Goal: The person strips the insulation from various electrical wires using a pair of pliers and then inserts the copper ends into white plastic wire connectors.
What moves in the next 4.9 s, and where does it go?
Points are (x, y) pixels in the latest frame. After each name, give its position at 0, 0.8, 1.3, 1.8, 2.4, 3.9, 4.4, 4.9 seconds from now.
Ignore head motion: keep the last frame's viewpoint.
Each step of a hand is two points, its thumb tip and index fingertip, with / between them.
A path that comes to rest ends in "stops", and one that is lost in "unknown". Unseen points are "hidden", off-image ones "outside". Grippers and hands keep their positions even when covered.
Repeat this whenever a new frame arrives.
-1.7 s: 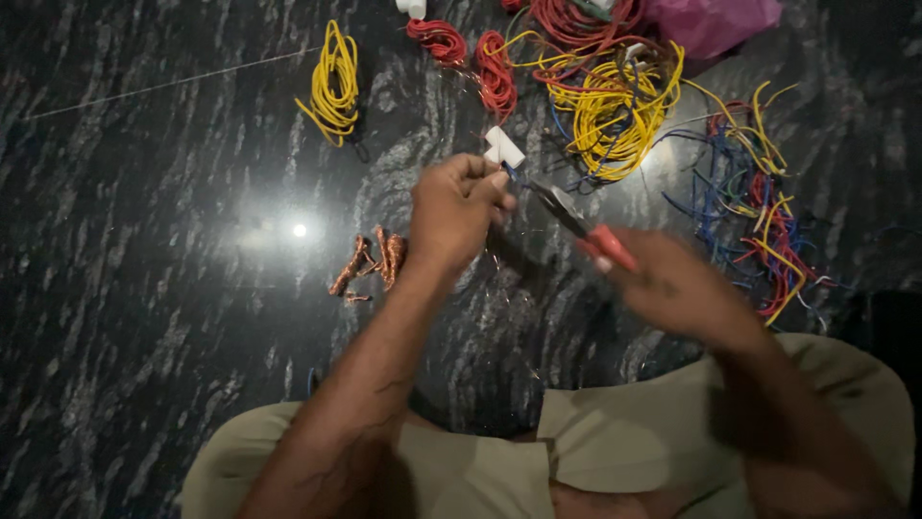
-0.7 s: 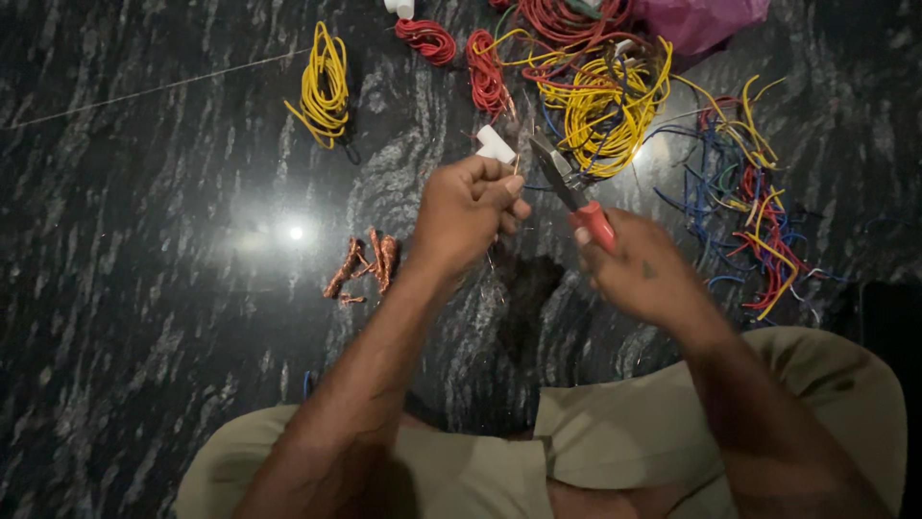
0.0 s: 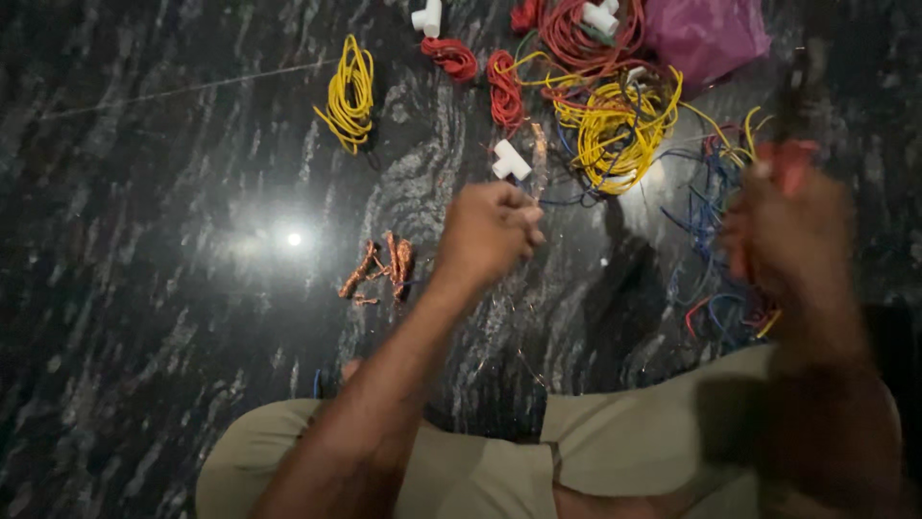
red-handled pliers: (787, 156) (576, 264) (593, 238) (591, 220) (633, 194) (594, 244) (581, 225) (601, 206)
blue wire with frayed copper strands: (537, 187) (484, 157) (518, 178) (533, 190) (540, 190) (515, 180) (525, 190) (534, 194)
left hand: (538, 209)/(539, 215) (486, 159)/(489, 159) (512, 178)/(515, 180) (525, 194)/(525, 194) (539, 203)/(538, 206) (511, 185)/(511, 184) (524, 194)/(523, 201) (533, 203)/(533, 206)
right hand: (751, 165)/(741, 169) (599, 283)/(585, 268) (597, 274)/(576, 255) (589, 243)/(582, 230) (619, 216)/(618, 211) (605, 268)/(606, 259) (583, 247)/(577, 233) (593, 239)/(584, 236)

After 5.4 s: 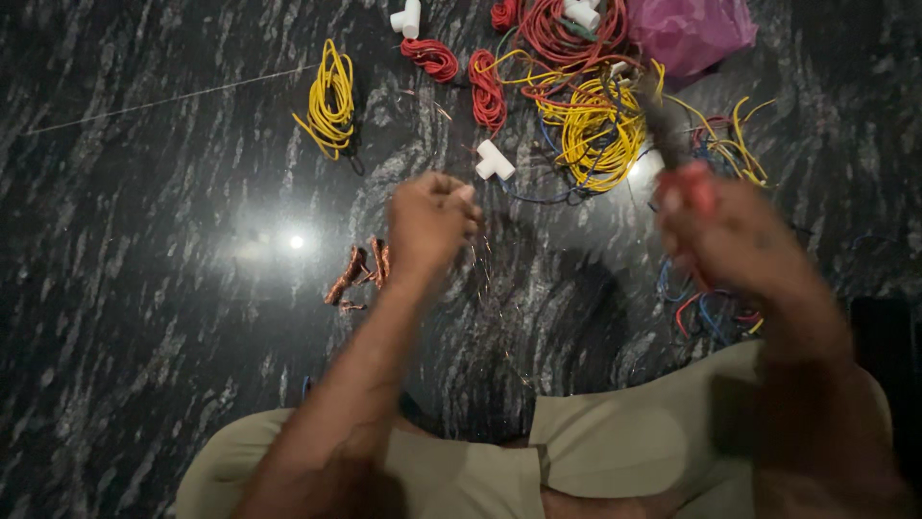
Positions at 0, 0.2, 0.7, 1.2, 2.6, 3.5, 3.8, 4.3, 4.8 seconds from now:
red-handled pliers: (681, 176) (598, 267) (602, 288) (600, 257) (739, 161) (581, 280) (599, 267) (577, 235) (573, 233)
blue wire with frayed copper strands: (470, 185) (440, 174) (442, 165) (487, 190) (471, 200) (442, 156) (460, 162) (497, 190) (499, 195)
left hand: (470, 190)/(471, 192) (449, 176)/(450, 177) (445, 170)/(445, 169) (487, 199)/(486, 201) (468, 203)/(469, 208) (442, 165)/(443, 165) (456, 175)/(461, 176) (499, 200)/(499, 198) (501, 204)/(502, 207)
right hand: (667, 206)/(663, 221) (604, 297)/(601, 293) (612, 313)/(605, 298) (628, 287)/(622, 285) (702, 167)/(694, 174) (616, 293)/(599, 287) (639, 286)/(604, 262) (589, 264)/(572, 231) (583, 259)/(575, 232)

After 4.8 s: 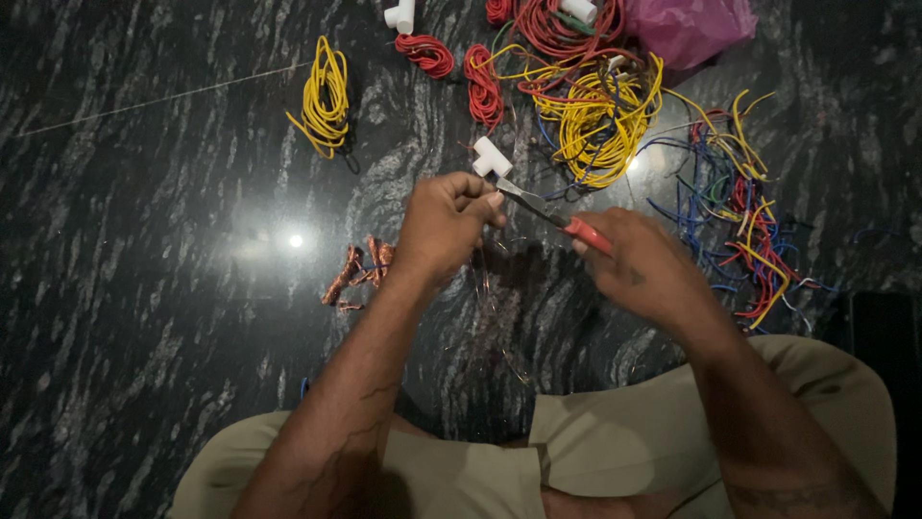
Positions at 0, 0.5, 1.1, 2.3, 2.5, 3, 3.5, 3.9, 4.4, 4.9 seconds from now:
red-handled pliers: (571, 226) (586, 214) (686, 214) (607, 255) (597, 269) (577, 272) (607, 229) (576, 234) (581, 239) (740, 152)
blue wire with frayed copper strands: (496, 189) (501, 198) (357, 139) (455, 166) (463, 174) (518, 233) (506, 219) (505, 207) (500, 200) (351, 156)
left hand: (498, 198)/(499, 201) (500, 203)/(501, 206) (364, 143)/(372, 148) (458, 169)/(460, 175) (464, 176)/(465, 186) (525, 238)/(518, 230) (507, 225)/(500, 228) (506, 215)/(499, 218) (503, 209)/(499, 217) (365, 157)/(366, 169)
right hand: (581, 252)/(573, 225) (587, 240)/(588, 225) (688, 217)/(701, 231) (659, 279)/(608, 235) (652, 283)/(594, 246) (631, 279)/(576, 247) (635, 259)/(603, 208) (598, 269)/(577, 226) (588, 268)/(586, 247) (710, 170)/(724, 160)

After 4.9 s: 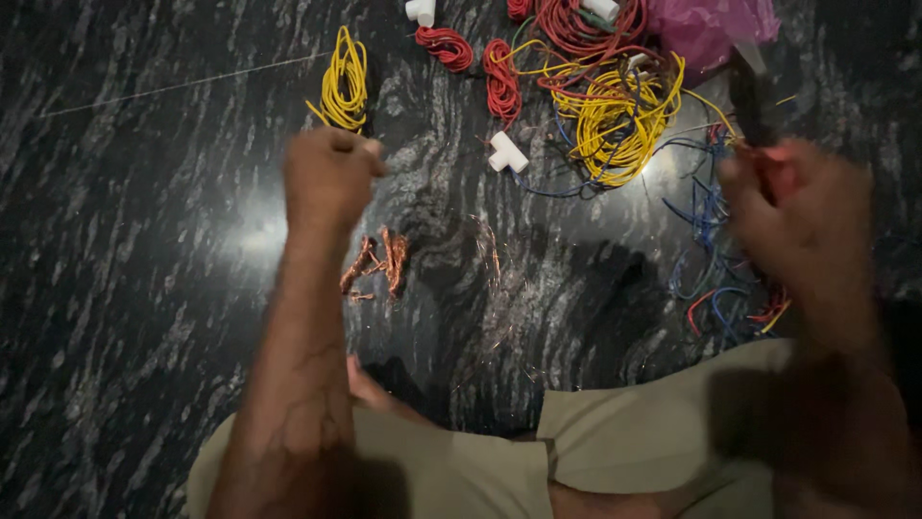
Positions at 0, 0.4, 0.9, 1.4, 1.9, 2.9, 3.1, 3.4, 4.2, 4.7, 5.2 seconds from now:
red-handled pliers: (765, 156) (607, 262) (584, 263) (671, 210) (809, 135) (852, 145) (858, 110) (659, 152) (549, 223) stops
blue wire with frayed copper strands: (375, 141) (379, 133) (385, 125) (369, 114) (405, 119) (410, 58) stops
dark blue wire: (558, 195) (558, 195) (558, 195) (558, 195) (558, 195) (609, 138) (601, 111) (529, 134) (511, 165) (520, 162) (522, 161)
left hand: (383, 145)/(384, 157) (380, 136)/(382, 143) (389, 132)/(383, 133) (333, 115)/(335, 112) (362, 145)/(357, 141) (610, 156)/(596, 148) (586, 126)/(582, 118) (495, 158)/(509, 146) (496, 173)/(497, 178) (504, 171)/(500, 182) (502, 172)/(495, 190)
right hand: (733, 173)/(747, 164) (617, 282)/(612, 264) (626, 263)/(593, 251) (681, 253)/(660, 242) (773, 167)/(774, 132) (840, 140)/(835, 130) (836, 128)/(819, 108) (639, 202)/(614, 193) (554, 260)/(555, 245) (564, 247)/(557, 240) (569, 257)/(561, 218)

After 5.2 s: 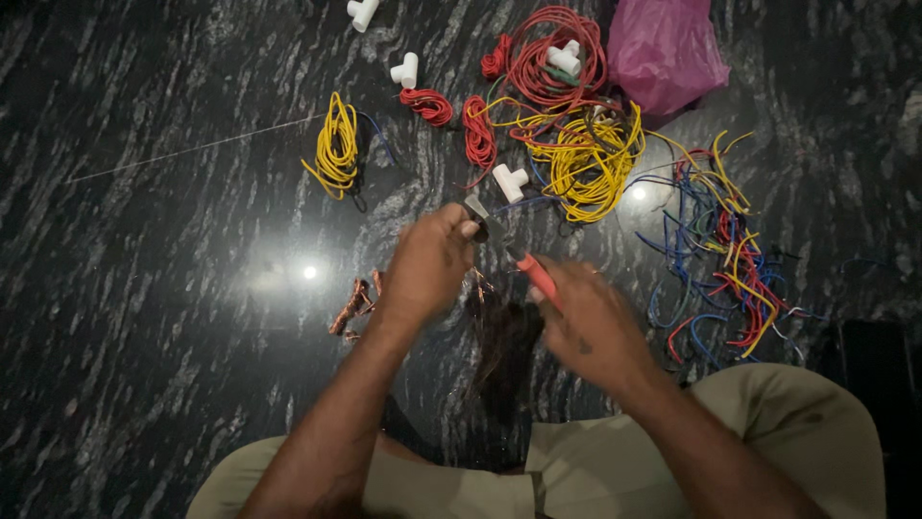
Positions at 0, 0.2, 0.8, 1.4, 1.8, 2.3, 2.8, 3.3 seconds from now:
red-handled pliers: (524, 264) (522, 267) (527, 265) (528, 267) (537, 258) (545, 255) (619, 246) (669, 224)
dark blue wire: (487, 215) (485, 219) (489, 222) (481, 224) (484, 221) (508, 219) (557, 290) (472, 208)
left hand: (474, 223)/(469, 239) (473, 226)/(481, 247) (479, 227)/(485, 245) (518, 267)/(481, 244) (500, 237)/(479, 251) (529, 232)/(484, 258) (571, 298)/(525, 324) (457, 220)/(471, 212)
right hand: (541, 299)/(531, 263) (528, 297)/(537, 284) (529, 296)/(525, 288) (545, 297)/(536, 276) (536, 297)/(538, 300) (537, 284)/(526, 279) (647, 236)/(630, 222) (663, 265)/(637, 234)

